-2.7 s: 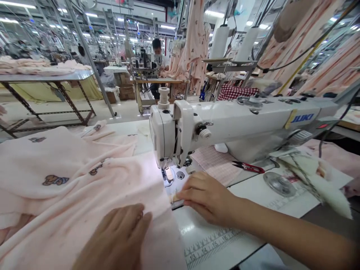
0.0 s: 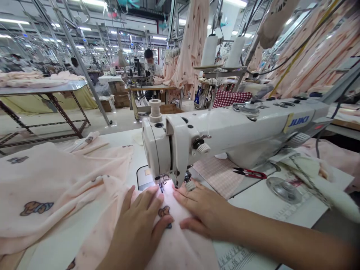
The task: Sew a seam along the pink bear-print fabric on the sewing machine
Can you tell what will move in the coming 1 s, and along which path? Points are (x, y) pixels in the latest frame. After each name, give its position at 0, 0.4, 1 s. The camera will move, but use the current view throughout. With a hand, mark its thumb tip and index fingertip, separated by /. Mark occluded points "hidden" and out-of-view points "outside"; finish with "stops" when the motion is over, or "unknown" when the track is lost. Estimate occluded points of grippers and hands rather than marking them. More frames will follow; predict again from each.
pink bear-print fabric: (107, 210) (109, 199) (101, 203)
left hand: (166, 214)/(166, 200) (165, 199)/(156, 186) (167, 200)/(158, 195)
right hand: (181, 226)/(173, 195) (178, 208)/(180, 196) (181, 179)/(178, 187)

